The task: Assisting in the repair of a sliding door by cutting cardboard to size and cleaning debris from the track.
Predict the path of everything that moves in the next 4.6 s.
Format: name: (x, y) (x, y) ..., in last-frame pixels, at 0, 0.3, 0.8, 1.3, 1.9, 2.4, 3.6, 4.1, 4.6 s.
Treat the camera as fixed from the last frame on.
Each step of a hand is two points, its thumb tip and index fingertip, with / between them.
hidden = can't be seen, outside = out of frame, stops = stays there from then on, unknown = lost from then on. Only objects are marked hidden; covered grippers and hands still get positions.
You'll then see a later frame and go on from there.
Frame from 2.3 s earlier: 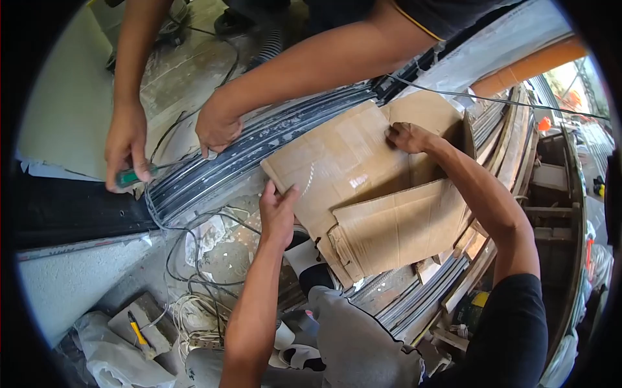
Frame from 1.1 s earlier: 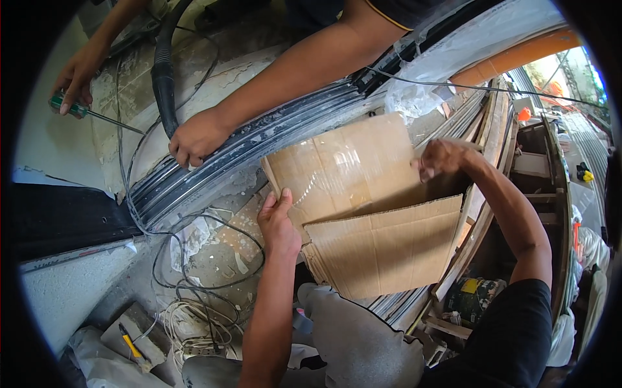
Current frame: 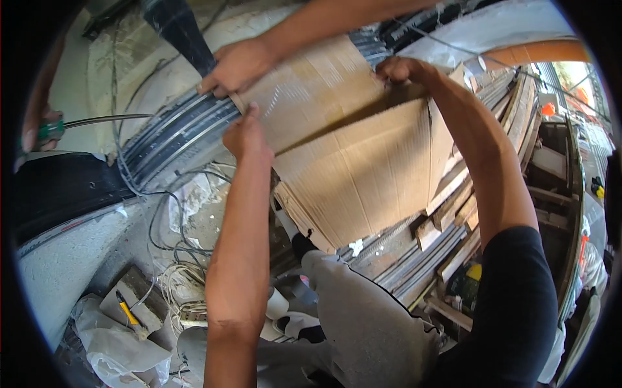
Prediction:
flattened brown cardboard box: (350, 141) (350, 139) (348, 137) (358, 129) (354, 131) (344, 128) (362, 139) (485, 189) (546, 291)
left hand: (254, 102)/(255, 111) (267, 111)/(271, 117) (273, 118)/(281, 129) (274, 100)/(278, 104) (262, 103)/(271, 105) (258, 104)/(264, 109) (284, 128)/(293, 123) (428, 244)/(432, 238) (528, 290)/(512, 286)
right hand: (371, 74)/(384, 82) (378, 74)/(387, 80) (397, 78)/(407, 85) (393, 72)/(401, 77) (390, 75)/(392, 76) (384, 72)/(386, 74) (419, 91)/(423, 96) (518, 217)/(516, 217) (574, 299)/(576, 282)

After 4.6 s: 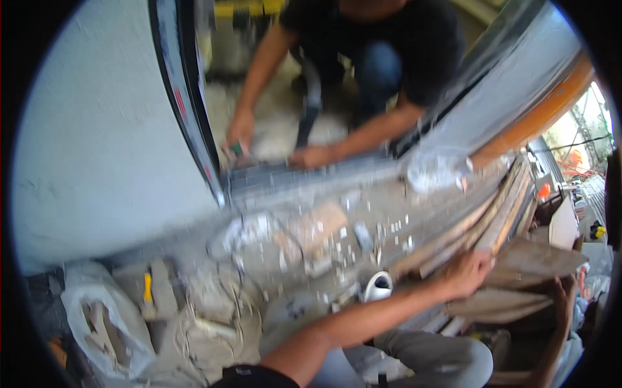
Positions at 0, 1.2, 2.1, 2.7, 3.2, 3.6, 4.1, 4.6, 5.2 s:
flattened brown cardboard box: (520, 276) (433, 268) (436, 261) (434, 256) (429, 260) (420, 255) (419, 247) (427, 247) (428, 245)
yellow and silver utility knife: hidden (360, 289) (366, 326) (462, 296) (495, 305) (459, 247) (413, 235) (400, 231) (396, 227)
left hand: (492, 263)/(481, 268) (386, 236)/(395, 224) (378, 249)/(384, 234) (372, 241)/(380, 224) (371, 235)/(381, 222) (369, 233)/(379, 221) (380, 223)/(377, 219) (382, 220)/(380, 219) (382, 216)/(379, 213)
right hand: (557, 280)/(556, 273) (414, 329)/(408, 331) (356, 325)/(359, 332) (459, 300)/(452, 312) (488, 319)/(485, 322) (457, 269)/(463, 260) (417, 252)/(420, 240) (403, 248)/(408, 244) (399, 241)/(406, 240)

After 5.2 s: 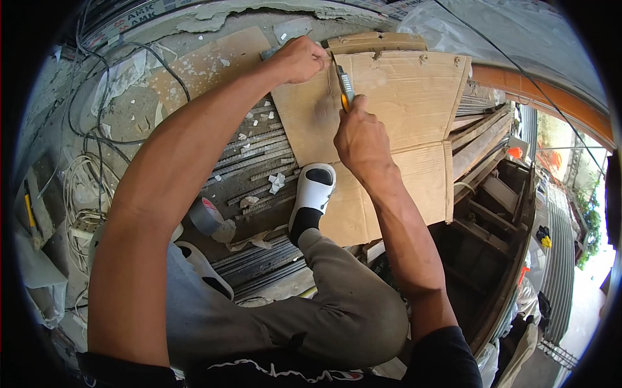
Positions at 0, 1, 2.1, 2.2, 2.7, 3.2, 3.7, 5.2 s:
yellow and silver utility knife: (345, 87) (345, 84) (343, 91) (341, 92) (342, 95) (344, 94) (342, 97) (350, 121)
left hand: (327, 65)/(323, 61) (327, 63)/(325, 60) (327, 62)/(323, 59) (326, 62)/(321, 59) (315, 81)/(312, 71) (312, 76)/(311, 68) (310, 75)/(310, 67) (300, 68)/(282, 64)
right hand: (345, 114)/(357, 115) (343, 105)/(357, 109) (340, 112)/(354, 115) (341, 114)/(354, 116) (344, 118)/(356, 120) (345, 115)/(357, 118) (345, 118)/(356, 118) (348, 140)/(360, 144)

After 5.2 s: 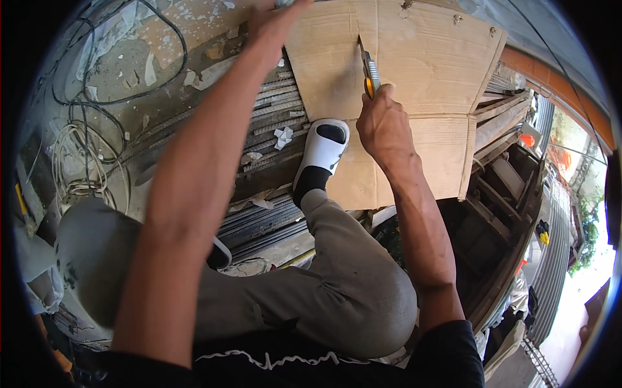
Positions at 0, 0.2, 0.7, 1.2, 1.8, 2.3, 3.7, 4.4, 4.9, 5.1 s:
flattened brown cardboard box: (408, 102) (408, 100) (406, 100) (406, 104) (405, 101) (399, 106) (392, 108) (392, 111) stops
yellow and silver utility knife: (370, 73) (363, 69) (361, 66) (360, 62) (362, 71) (368, 89) (363, 111) (364, 120) stops
left hand: (312, 10)/(289, 7) (313, 36)/(306, 30) (316, 36)/(310, 33) (316, 34)/(311, 31) (320, 37)/(316, 35) (319, 52)/(313, 49) (320, 75)/(316, 69) (318, 75)/(316, 68) (322, 89)/(319, 82) (319, 90)/(318, 82)
right hand: (364, 94)/(376, 101) (361, 92)/(376, 98) (357, 86)/(372, 90) (359, 86)/(370, 89) (359, 91)/(373, 93) (363, 108)/(375, 112) (361, 131)/(372, 134) (362, 140)/(374, 141) (361, 133)/(371, 133) (362, 138)/(372, 140)

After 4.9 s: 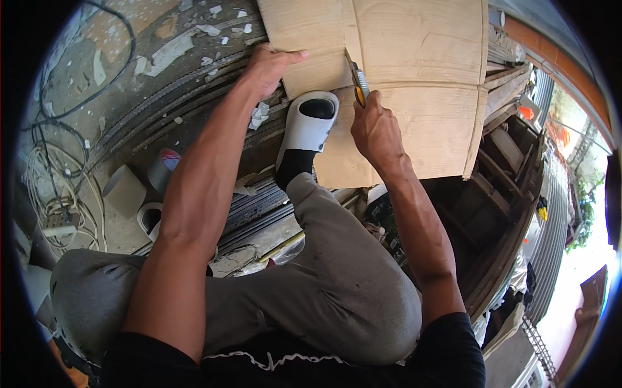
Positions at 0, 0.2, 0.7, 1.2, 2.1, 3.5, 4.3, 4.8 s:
flattened brown cardboard box: (391, 82) (391, 82) (388, 82) (390, 83) (406, 68) stops
rectangular cardboard strip: hidden hidden hidden hidden (271, 21) (214, 0) outside hidden
yellow and silver utility knife: (360, 84) (359, 87) (357, 95) (358, 112) (364, 128) (343, 125) hidden hidden
left hand: (308, 56)/(305, 47) (304, 57)/(304, 47) (305, 63)/(304, 50) (304, 62)/(303, 51) (274, 40)/(279, 27) (181, 22)/(201, 30) unknown
right hand: (356, 105)/(369, 105) (358, 111)/(370, 113) (355, 117)/(366, 119) (358, 135)/(367, 132) (360, 146)/(369, 142) (341, 82)/(351, 77) (296, 160)/(308, 154) (321, 149)/(330, 147)

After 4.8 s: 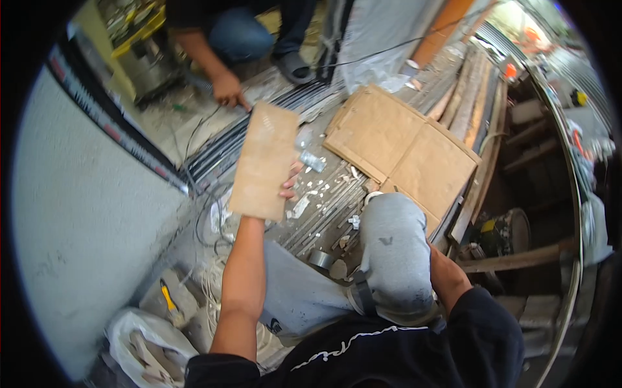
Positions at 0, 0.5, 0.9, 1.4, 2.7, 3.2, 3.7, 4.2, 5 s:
rectangular cardboard strip: (264, 161) (254, 173) (254, 197) (250, 180) (244, 178) (204, 172) (214, 160) (278, 201) (196, 179)
left hand: (259, 156)/(299, 164) (231, 176)/(270, 170) (247, 194)/(276, 196) (209, 215)/(240, 206) (218, 216)/(221, 215) (208, 221)/(212, 214) (210, 218)/(216, 213) (240, 226)/(241, 223) (207, 219)/(211, 209)
right hand: (387, 215)/(392, 214) (351, 201)/(357, 201) (311, 176)/(306, 181) (285, 162)/(285, 166) (302, 164)/(301, 176) (330, 201)/(336, 200) (341, 211)/(352, 213) (318, 218)/(321, 214) (344, 198)/(347, 202)

